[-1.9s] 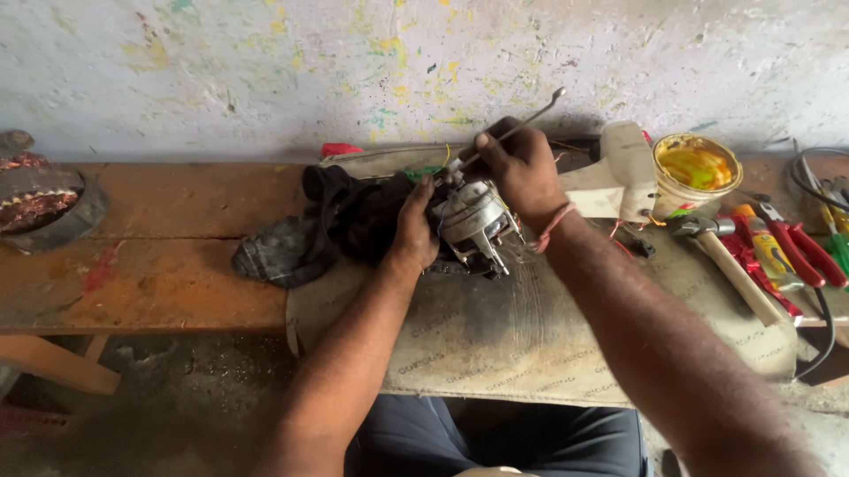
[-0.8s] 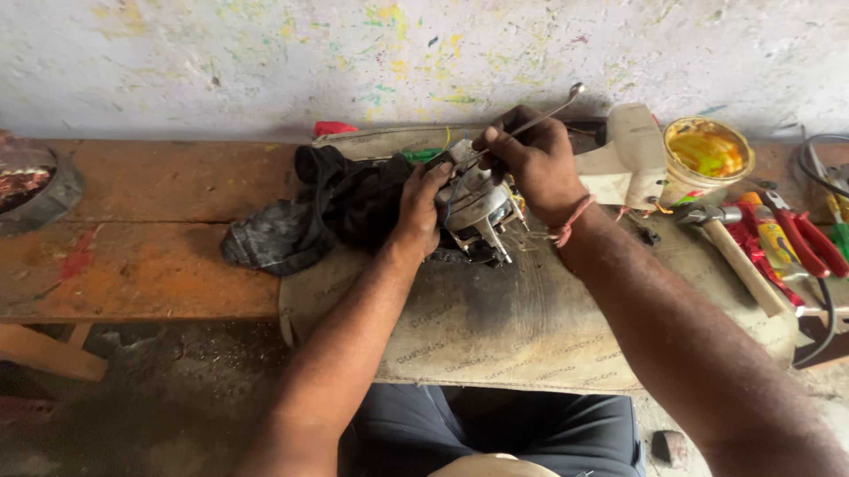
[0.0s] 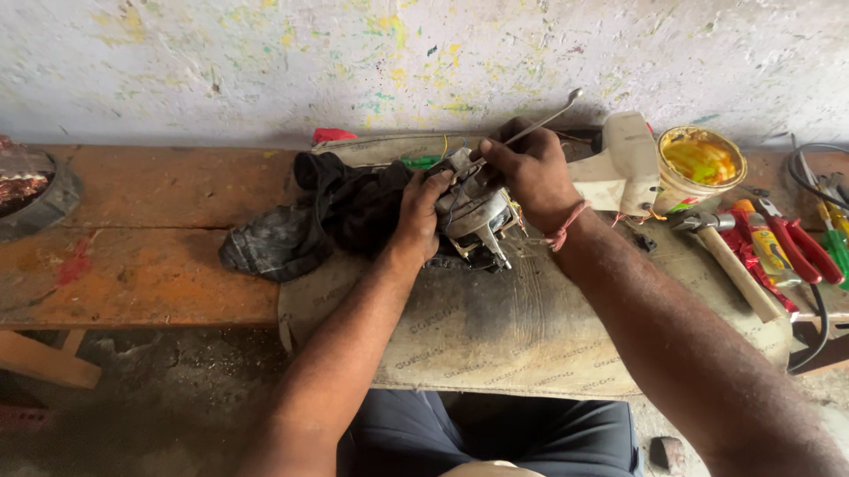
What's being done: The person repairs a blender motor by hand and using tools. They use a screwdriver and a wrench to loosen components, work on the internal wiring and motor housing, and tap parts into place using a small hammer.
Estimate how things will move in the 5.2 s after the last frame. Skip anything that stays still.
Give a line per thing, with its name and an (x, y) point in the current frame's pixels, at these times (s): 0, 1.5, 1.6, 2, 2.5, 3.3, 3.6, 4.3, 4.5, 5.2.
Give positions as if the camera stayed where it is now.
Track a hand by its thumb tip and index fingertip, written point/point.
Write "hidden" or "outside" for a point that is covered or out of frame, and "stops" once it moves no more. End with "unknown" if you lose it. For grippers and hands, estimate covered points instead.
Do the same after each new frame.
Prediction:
metal ring wrench: (520, 135) (408, 221) (407, 231) (529, 105) (503, 123) (506, 124) (505, 134) stops
metal blender motor: (474, 212) (480, 196) (477, 194) (473, 206) (474, 212) stops
right hand: (482, 144)/(483, 149) (418, 228)/(413, 200) (415, 241)/(406, 211) (498, 107)/(488, 117) (486, 123)/(477, 135) (487, 128)/(480, 139) (491, 133)/(485, 140) (481, 141)/(484, 138) (481, 141)/(482, 144) (466, 151)/(484, 149)

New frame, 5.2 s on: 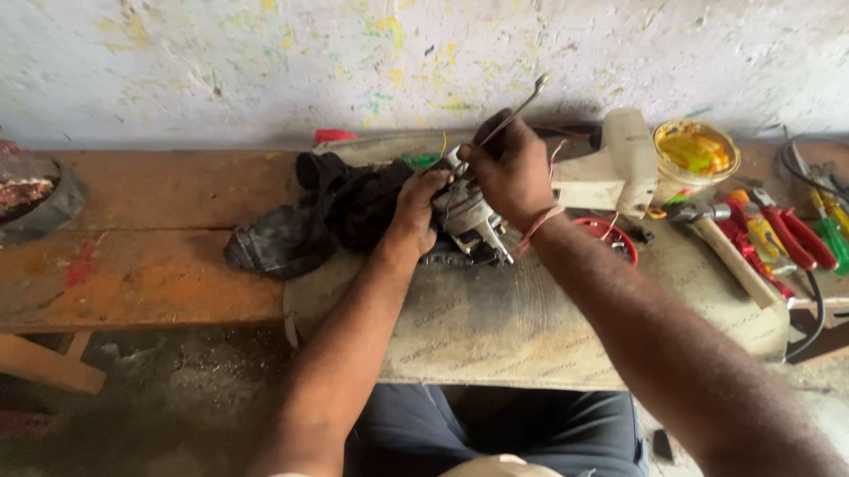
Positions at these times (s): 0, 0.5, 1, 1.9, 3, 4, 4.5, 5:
metal ring wrench: (501, 126) (501, 130) (455, 158) (399, 222) (529, 256) (604, 287) (619, 220) (600, 243)
metal blender motor: (468, 211) (466, 210) (456, 216) (472, 186) (487, 196) (495, 219) (489, 213) (502, 219)
left hand: (440, 173)/(449, 163) (440, 175)/(451, 167) (441, 170)/(447, 169) (424, 160)/(441, 159) (497, 227)/(459, 146) (476, 250)/(542, 209) (478, 169)/(480, 160) (497, 197)/(501, 174)
right hand: (462, 145)/(479, 142) (465, 151)/(476, 151) (445, 165)/(453, 161) (420, 224)/(409, 194) (515, 253)/(509, 225) (568, 295)/(564, 284) (582, 213)/(581, 204) (578, 219)/(573, 214)

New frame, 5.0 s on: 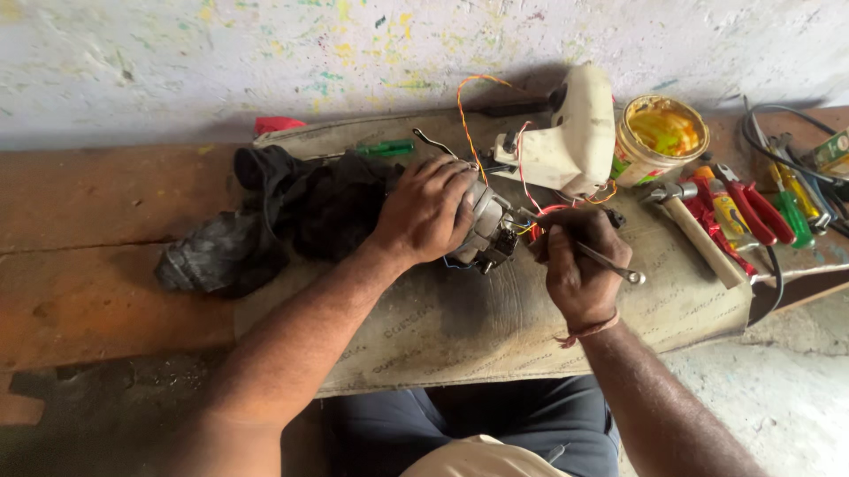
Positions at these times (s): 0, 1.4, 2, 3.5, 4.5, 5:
metal ring wrench: (584, 249) (510, 185) (544, 238) (547, 131) (507, 183) (512, 187)
left hand: (469, 198)/(472, 172) (451, 197)/(454, 174) (448, 186)/(451, 165) (450, 190)/(456, 168) (495, 207)/(498, 191) (499, 203)/(481, 194)
right hand: (560, 222)/(553, 217) (509, 181)/(506, 197) (515, 219)/(514, 217) (536, 120)/(524, 142) (497, 191)/(505, 198) (499, 197)/(506, 198)

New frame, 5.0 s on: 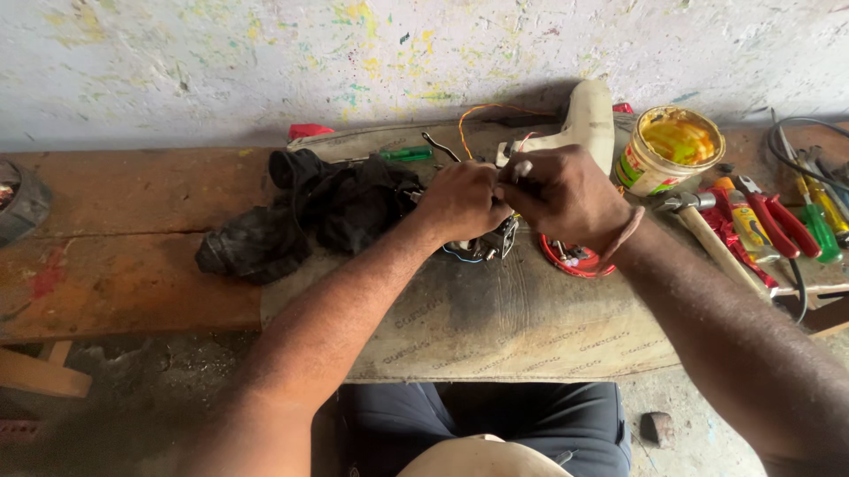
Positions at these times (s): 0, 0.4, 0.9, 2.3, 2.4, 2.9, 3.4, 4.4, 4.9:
metal ring wrench: (513, 183) (523, 151) (497, 158) (552, 142) (556, 142) (558, 142) (549, 160) (515, 181) (491, 195)
left hand: (506, 203)/(491, 195) (522, 196)/(500, 193) (513, 196)/(499, 182) (508, 200)/(501, 187) (492, 177)/(496, 176) (508, 200)/(501, 164) (501, 203)/(498, 184) (509, 202)/(505, 195) (494, 193)/(506, 191)
right hand: (501, 192)/(507, 192) (513, 165)/(511, 165) (490, 170)/(505, 171) (541, 133)/(539, 150) (550, 130)/(545, 147) (550, 133)/(542, 148) (543, 148)/(543, 161) (483, 222)/(478, 200) (484, 194)/(494, 187)

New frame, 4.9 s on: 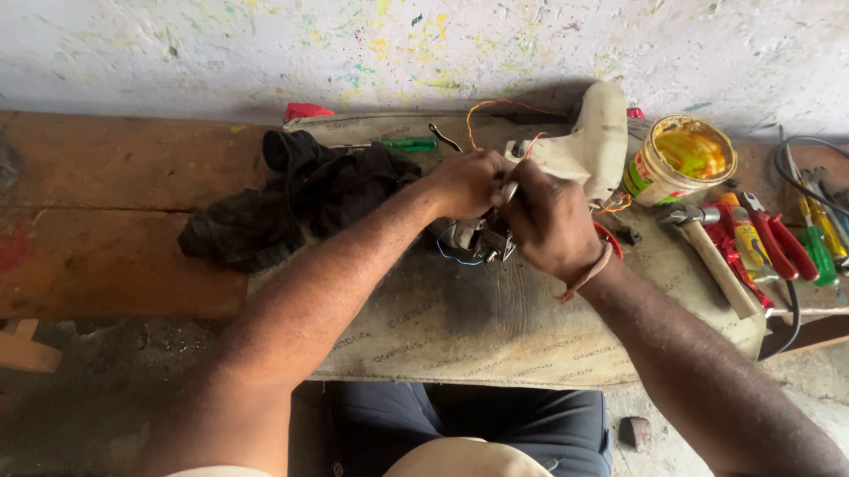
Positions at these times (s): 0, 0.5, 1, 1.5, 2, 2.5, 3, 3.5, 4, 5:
metal ring wrench: (507, 195) (558, 123) (566, 136) (526, 264) (524, 262) (515, 256) (547, 202) (585, 157) (528, 252) (569, 183)
metal blender motor: (472, 225) (478, 225) (466, 211) (479, 215) (486, 216) stops
left hand: (503, 191)/(515, 189) (500, 182)/(497, 171) (441, 141)/(443, 128) (459, 182)/(458, 164) (471, 194)/(466, 165) (467, 192)/(465, 169) (465, 192)/(464, 168) (463, 188)/(463, 167) (472, 203)/(484, 170) (474, 193)/(482, 172)
right hand: (499, 193)/(510, 186) (543, 123)/(542, 143) (556, 128)/(548, 149) (509, 244)/(520, 239) (512, 245)/(518, 238) (513, 245)/(517, 235) (541, 189)/(543, 205) (567, 155)/(558, 175) (520, 225)/(522, 221) (545, 178)/(539, 198)

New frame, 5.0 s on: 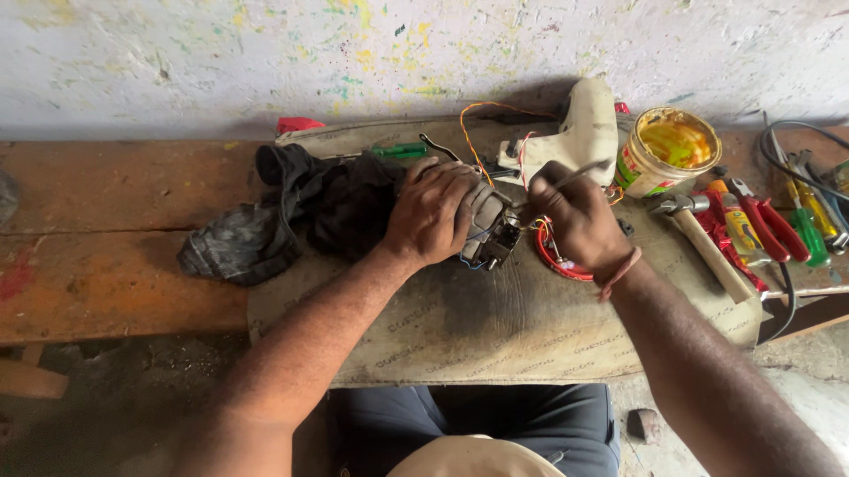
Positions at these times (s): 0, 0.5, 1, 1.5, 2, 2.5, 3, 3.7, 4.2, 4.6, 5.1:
metal ring wrench: (560, 187) (555, 185) (561, 149) (561, 139) (550, 134) (546, 120) (541, 116) (557, 150) (566, 154) (547, 126) (515, 138)
left hand: (466, 202)/(473, 180) (464, 199)/(472, 179) (461, 197)/(469, 179) (508, 219)/(486, 191) (500, 204)/(497, 187) (501, 199)/(492, 167) (496, 200)/(486, 164) (502, 200)/(493, 164) (500, 199)/(492, 157) (500, 196)/(494, 164) (503, 200)/(490, 186)
right hand: (535, 184)/(530, 203) (533, 186)/(530, 205) (535, 161)/(530, 181) (531, 155)/(520, 163) (547, 151)/(570, 142) (535, 175)/(516, 166) (532, 176)/(510, 168) (524, 186)/(522, 177) (536, 190)/(530, 184) (540, 174)/(509, 168) (518, 187)/(523, 180)

